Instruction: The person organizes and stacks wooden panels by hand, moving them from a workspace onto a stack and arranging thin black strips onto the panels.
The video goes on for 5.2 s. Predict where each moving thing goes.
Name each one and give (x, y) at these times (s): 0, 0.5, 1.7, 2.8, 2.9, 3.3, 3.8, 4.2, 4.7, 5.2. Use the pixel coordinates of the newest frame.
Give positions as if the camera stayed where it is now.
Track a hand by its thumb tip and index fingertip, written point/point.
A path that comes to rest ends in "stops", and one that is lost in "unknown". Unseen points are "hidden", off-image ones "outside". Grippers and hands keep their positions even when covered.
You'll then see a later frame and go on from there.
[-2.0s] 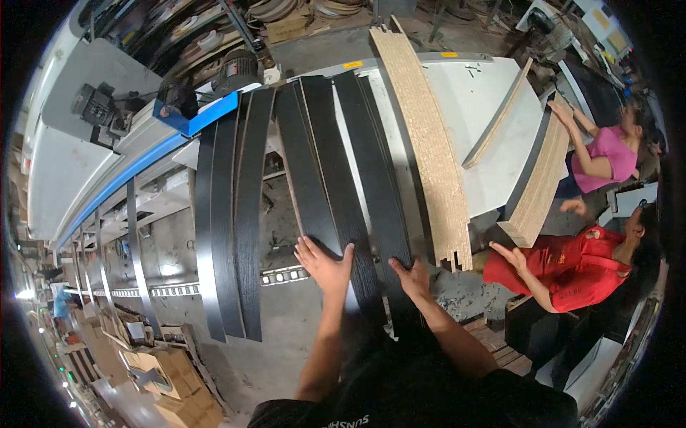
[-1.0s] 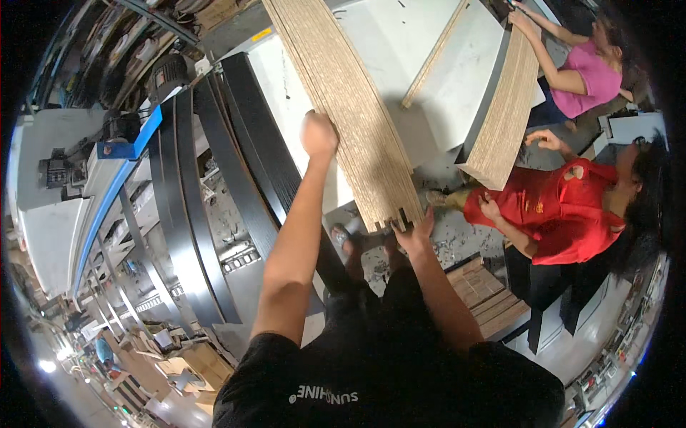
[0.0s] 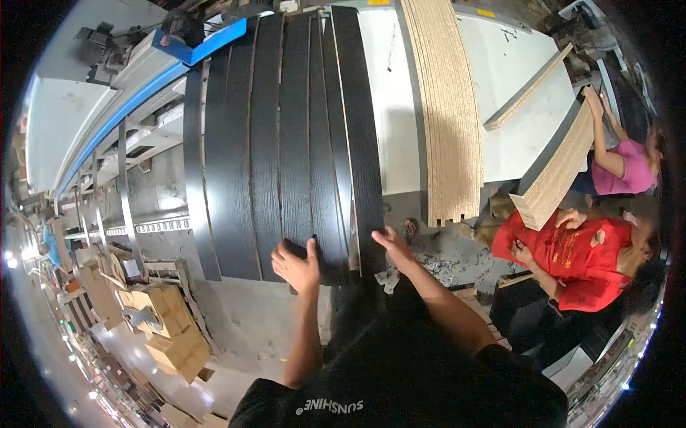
second bunch of black wooden panels: (338, 150) (345, 132) (352, 131) (370, 94) (370, 94) (375, 88) (394, 93) (401, 94) hidden hidden
third bunch of black wooden panels: (236, 171) (236, 171) (236, 171) (236, 171) (236, 171) (236, 171) (236, 171) (236, 171) (247, 159) (239, 152)
left hand: (311, 241)/(281, 242) (337, 229)/(321, 227) (347, 229)/(337, 228) (357, 174)/(342, 186) (370, 176)/(348, 184) (391, 180)/(360, 174) (411, 161)/(389, 160) (396, 176)/(373, 166) (236, 186)/(207, 185) (202, 176)/(203, 190)
right hand: (376, 233)/(384, 227) (359, 219)/(351, 223) (375, 226)/(394, 215) (390, 167)/(377, 172) (391, 165)/(368, 173) (399, 204)/(385, 208) (456, 209)/(458, 199) (451, 207)/(464, 196) (344, 227)/(359, 221) (343, 213)/(362, 202)

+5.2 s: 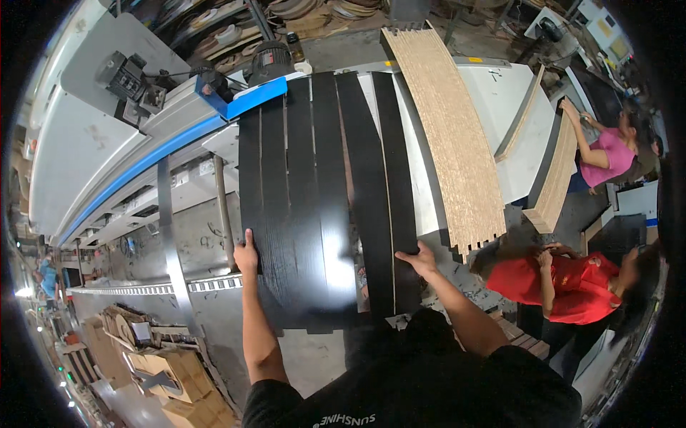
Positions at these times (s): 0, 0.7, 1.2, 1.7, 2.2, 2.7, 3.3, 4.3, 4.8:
third bunch of black wooden panels: (325, 198) (341, 198) (350, 194) (352, 194) (356, 195) (355, 194) (367, 189) (381, 159) (380, 152)
left hand: (249, 229)/(246, 245) (280, 217)/(280, 229) (309, 211)/(298, 220) (322, 206)/(303, 216) (338, 208)/(328, 212) (355, 209)/(337, 209) (383, 203)/(359, 201) (391, 176)/(379, 172) (399, 152)/(376, 151)
right hand: (395, 255)/(407, 245) (386, 262)/(417, 238) (396, 257)/(426, 236) (397, 266)/(427, 243) (391, 262)/(404, 250) (383, 249)/(375, 251) (388, 261)/(394, 241) (408, 230)/(403, 213) (408, 265)/(399, 261)

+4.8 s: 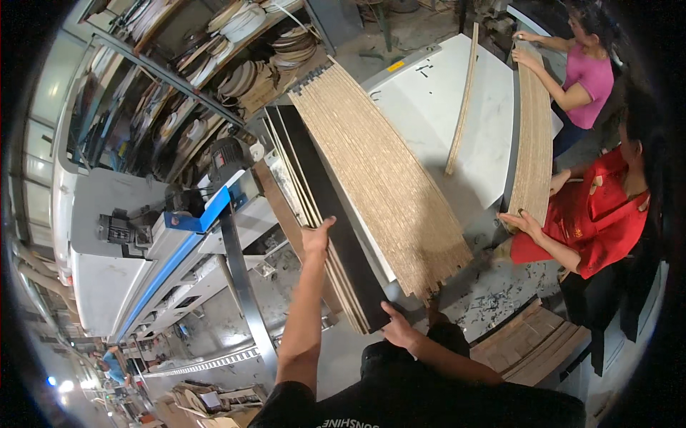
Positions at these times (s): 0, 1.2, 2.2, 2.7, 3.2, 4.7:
third bunch of black wooden panels: (325, 219) (356, 206) hidden hidden hidden hidden
single long black panel: (243, 289) (243, 289) (294, 236) (321, 210) hidden hidden
pair of black panels with raw edges: (465, 98) (465, 98) (465, 98) (463, 98) (473, 112) (245, 389)
left hand: (333, 219)/(318, 222) (347, 279)/(319, 270) (298, 247)/(295, 253) (334, 236)/(331, 235) (422, 158)/(401, 159) (296, 404)/(313, 401)
right hand: (379, 315)/(377, 309) (432, 226)/(462, 202) (476, 270)/(485, 263) (443, 135)/(467, 140) (466, 154)/(474, 149) (161, 326)/(170, 322)

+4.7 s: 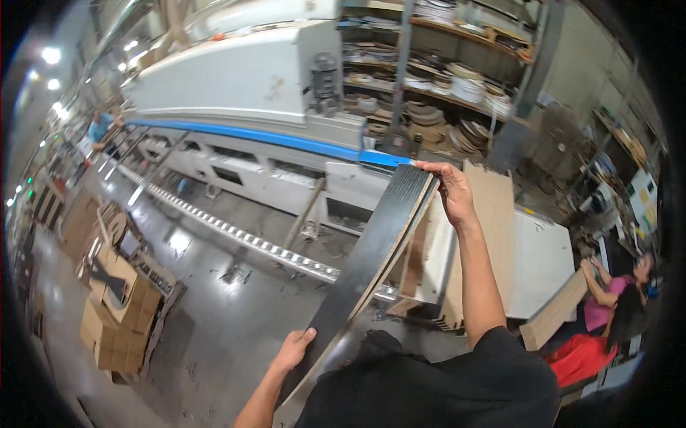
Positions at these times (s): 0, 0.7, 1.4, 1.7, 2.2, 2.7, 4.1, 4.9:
pair of black panels with raw edges: (364, 267) (208, 276) (107, 281) (94, 275) (88, 277) (89, 270) (106, 279) (103, 286)
left hand: (313, 330)/(315, 343) (204, 353)/(208, 371) (153, 353)/(173, 366) (124, 335)/(141, 352) (97, 312)/(107, 325) (97, 288)/(105, 295) (112, 288)/(116, 299) (110, 293)/(114, 302)
right hand: (448, 165)/(423, 169) (239, 129)/(234, 142) (91, 233)/(97, 243) (86, 219)/(93, 229) (109, 223)/(111, 236) (96, 261)/(95, 275) (123, 285)/(127, 288) (120, 286)/(123, 284)

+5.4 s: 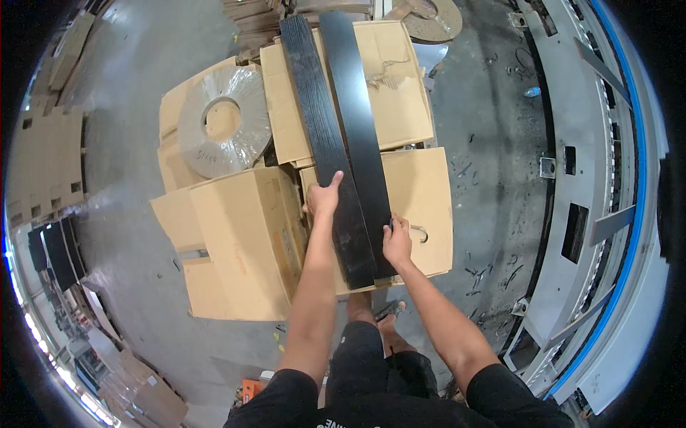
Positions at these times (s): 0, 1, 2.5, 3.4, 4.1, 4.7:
pair of black panels with raw edges: (327, 150) (338, 135) hidden hidden hidden hidden
thin black strip: (363, 144) (335, 138) hidden hidden hidden hidden
thin black strip: (361, 147) (322, 140) hidden hidden hidden hidden
left hand: (337, 172)/(320, 184) (353, 174)/(336, 173) (511, 413)/(514, 406) outside outside outside/(478, 425)
right hand: (384, 226)/(392, 212) (381, 234)/(382, 225) (459, 421)/(459, 412) outside outside/(448, 421) outside/(464, 425)

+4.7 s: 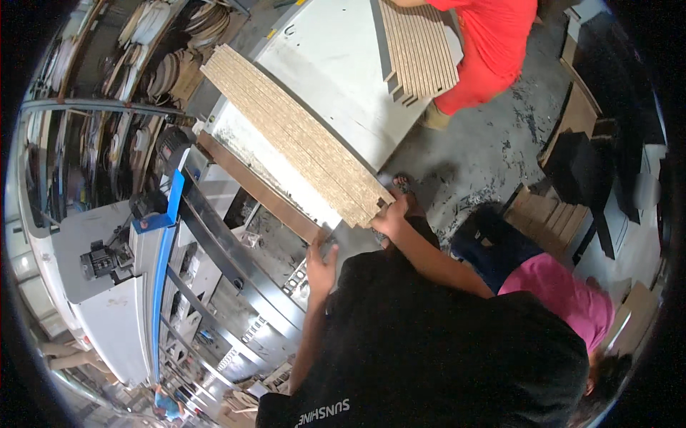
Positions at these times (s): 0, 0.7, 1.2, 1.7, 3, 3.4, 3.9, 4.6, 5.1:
narrow black panel: (241, 257) (241, 257) (251, 244) (237, 215) hidden hidden hidden hidden hidden
narrow black panel: (230, 273) (230, 273) (230, 273) (230, 273) (257, 242) (263, 177) (277, 143) hidden hidden
narrow black panel: (212, 321) (212, 321) (212, 321) (212, 321) (212, 321) (212, 321) (212, 321) (233, 211) (266, 155)
left hand: (335, 246)/(317, 237) (340, 223)/(319, 216) (295, 271)/(266, 275) (285, 263)/(263, 254) (281, 266)/(256, 268) (277, 194)/(261, 189) (281, 179)/(268, 176) (267, 241)/(248, 234) (278, 160)/(267, 159)
right hand: (392, 187)/(368, 185) (386, 176)/(367, 190) (367, 189)/(378, 151) (358, 197)/(371, 149) (361, 195)/(373, 151) (359, 195)/(372, 149) (361, 199)/(373, 153) (357, 200)/(372, 155) (355, 201)/(368, 154)

